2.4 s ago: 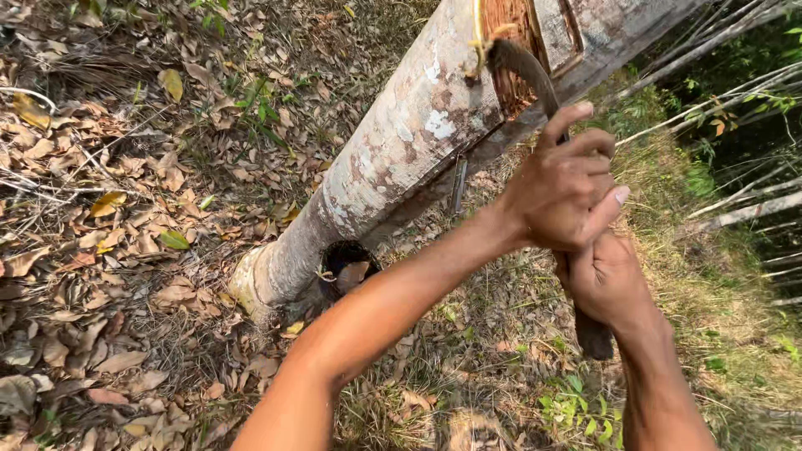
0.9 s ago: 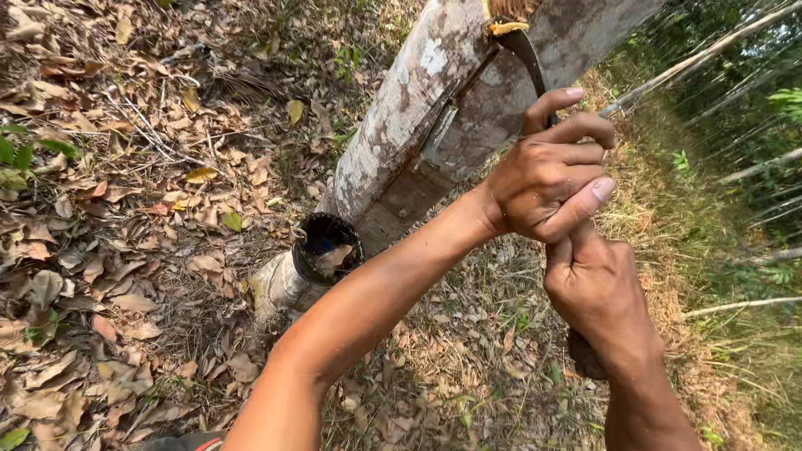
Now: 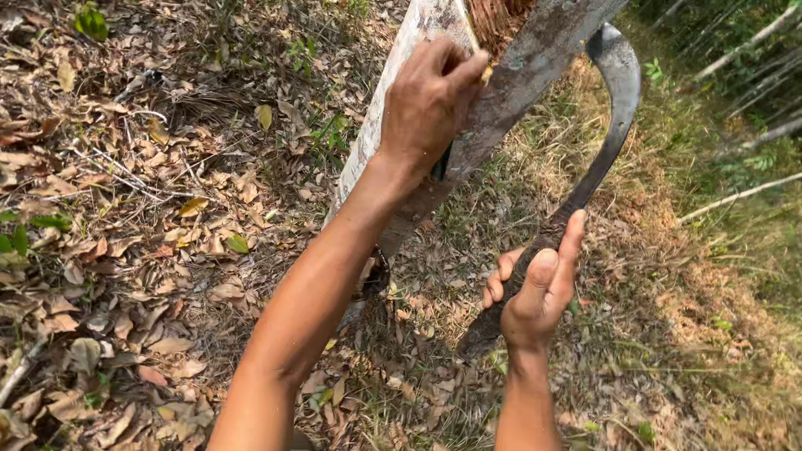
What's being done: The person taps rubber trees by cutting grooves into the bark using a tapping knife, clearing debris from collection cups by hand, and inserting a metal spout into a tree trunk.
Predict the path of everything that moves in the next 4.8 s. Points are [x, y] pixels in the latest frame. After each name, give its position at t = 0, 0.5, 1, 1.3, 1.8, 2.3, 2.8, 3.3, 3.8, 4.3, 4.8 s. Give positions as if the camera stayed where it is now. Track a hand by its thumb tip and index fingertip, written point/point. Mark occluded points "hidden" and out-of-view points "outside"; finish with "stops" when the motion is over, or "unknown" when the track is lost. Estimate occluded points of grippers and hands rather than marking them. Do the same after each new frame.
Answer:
curved tapping knife: [570, 209] [535, 197] [552, 230] [527, 242] [534, 289] [427, 312] [403, 317] [434, 417] [442, 436] [440, 368] [389, 321]
black collection cup: [373, 272] [373, 272] [373, 272] [373, 272] [373, 272] [373, 272] [355, 269] [375, 356] [391, 383] [391, 308] [354, 272]
dry brown leaf: [359, 275] [359, 275] [359, 275] [359, 275] [359, 275] [359, 275] [359, 275] [390, 366] [400, 383] hidden hidden
strip of shaved bark: [484, 73] [428, 185] [402, 94] [428, 166] [370, 232] hidden hidden hidden hidden hidden hidden
left hand: [484, 88]/[480, 74] [415, 185]/[406, 191] [412, 101]/[419, 88] [432, 175]/[432, 186] [363, 234]/[360, 240] [310, 260]/[298, 239] [287, 244]/[291, 242] [369, 382]/[365, 359] [365, 378]/[369, 374] [283, 315]/[283, 308] [294, 294]/[293, 277]
right hand: [550, 256]/[583, 212] [527, 248]/[538, 207] [554, 261]/[557, 211] [513, 248]/[497, 224] [472, 275]/[504, 279] [391, 301]/[414, 299] [368, 306]/[388, 310] [386, 402]/[414, 407] [395, 420]/[421, 425] [415, 358]/[431, 361] [372, 309]/[382, 313]

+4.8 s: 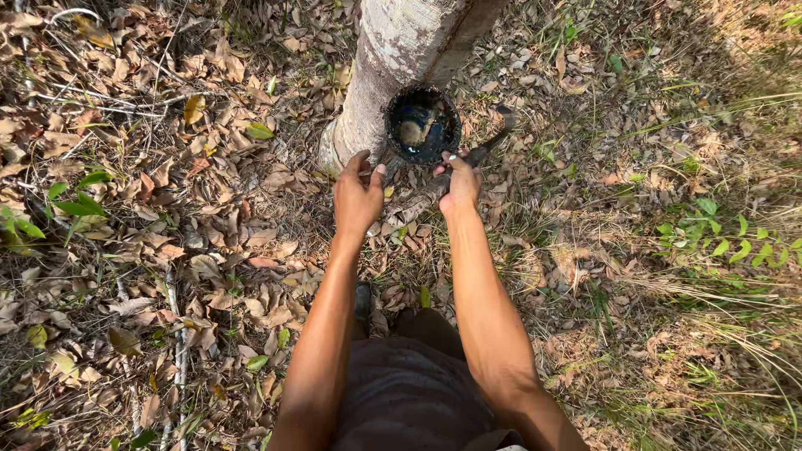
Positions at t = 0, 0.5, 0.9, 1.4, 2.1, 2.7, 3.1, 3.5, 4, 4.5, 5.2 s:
curved tapping knife: [469, 160] [478, 191] [545, 359] outside outside outside outside outside outside outside hidden
left hand: [379, 170]/[369, 154] [400, 159]/[373, 146] [524, 312]/[522, 295] outside outside outside outside outside outside unknown
right hand: [448, 155]/[459, 155] [474, 173]/[464, 176] [562, 336]/[553, 339] outside outside outside outside outside outside unknown

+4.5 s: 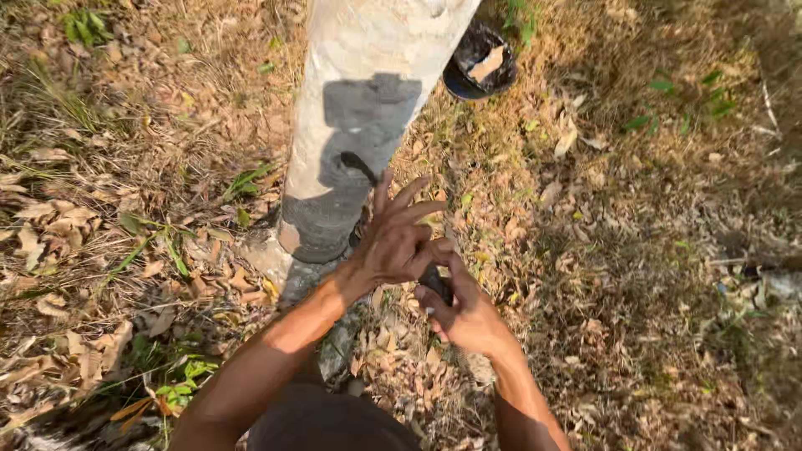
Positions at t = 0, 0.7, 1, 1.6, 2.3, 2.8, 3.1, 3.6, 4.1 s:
curved tapping knife: [407, 244] outside outside outside outside outside outside outside outside
left hand: [449, 243]/[423, 250] outside outside outside outside outside outside outside outside
right hand: [424, 291]/[433, 255] outside outside outside outside outside outside outside outside

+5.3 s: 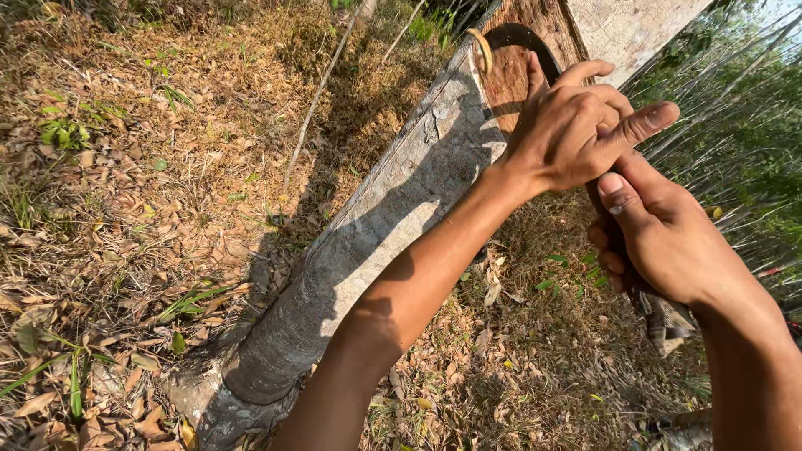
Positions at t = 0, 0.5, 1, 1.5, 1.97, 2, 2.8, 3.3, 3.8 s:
curved tapping knife: [583, 157] [569, 175] [595, 213] [587, 206] [586, 211] [587, 211] [576, 204] [572, 204] [567, 199]
left hand: [636, 136]/[590, 155] [619, 132]/[564, 160] [666, 200]/[591, 217] [642, 183]/[580, 188] [641, 212]/[580, 201] [642, 213]/[580, 204] [633, 219]/[575, 204] [624, 211]/[568, 198] [606, 187]/[556, 177]
right hand: [603, 178]/[583, 145] [587, 189]/[577, 165] [621, 252]/[600, 211] [612, 239]/[590, 203] [606, 240]/[587, 208] [607, 237]/[587, 205] [586, 230]/[574, 224] [581, 224]/[569, 214] [576, 216]/[558, 205]

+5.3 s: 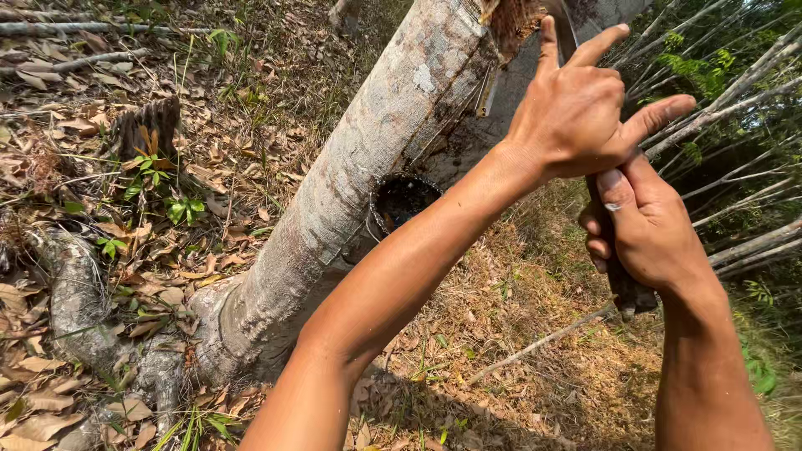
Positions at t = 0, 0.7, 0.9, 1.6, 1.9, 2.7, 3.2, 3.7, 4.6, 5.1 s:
curved tapping knife: [589, 138] [610, 163] [612, 162] [570, 157] [573, 166] [604, 209] [610, 189] [612, 199] [228, 265] [243, 348]
metal spout: [486, 91] [486, 91] [486, 91] [565, 116] [562, 124] [560, 130] [557, 122] [560, 134] outside outside
left hand: [684, 110]/[581, 137] [689, 156]/[606, 164] [619, 101]/[590, 67] [581, 143]/[558, 148] [596, 137]/[576, 150] [585, 135]/[565, 146] [576, 144]/[548, 155] [572, 146]/[559, 175] [2, 313]/[38, 323] outside
right hand: [609, 174]/[591, 170] [631, 215]/[617, 217] [628, 208]/[622, 158] [578, 210]/[584, 161] [582, 215]/[584, 169] [607, 243]/[614, 178] [606, 255]/[610, 197] [616, 257]/[613, 194] [213, 332]/[233, 316] [227, 404]/[242, 384]

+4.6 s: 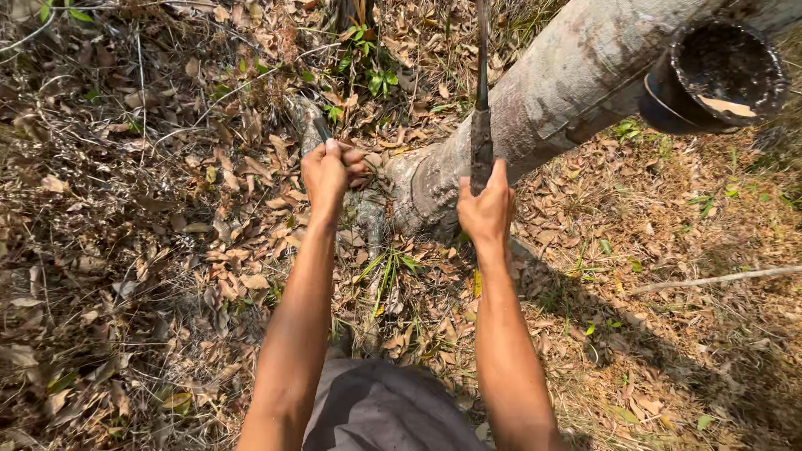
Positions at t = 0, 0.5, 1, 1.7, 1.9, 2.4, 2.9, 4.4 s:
curved tapping knife: [481, 119] [473, 197] [466, 165] [662, 219] [669, 216] [703, 248] outside [788, 19]
metal spout: [325, 135] [305, 160] [408, 184] [527, 167] [557, 194] [569, 228] [652, 118] outside
left hand: [331, 139]/[347, 151] [296, 156]/[306, 153] [410, 189]/[419, 188] [531, 172]/[533, 171] [563, 195]/[561, 196] [575, 215]/[583, 224] [666, 126]/[658, 139] outside
right hand: [462, 177]/[479, 166] [459, 238]/[470, 226] [419, 211]/[443, 202] [573, 226]/[582, 225] [562, 221]/[586, 215] [588, 256]/[619, 252] outside [762, 13]/outside

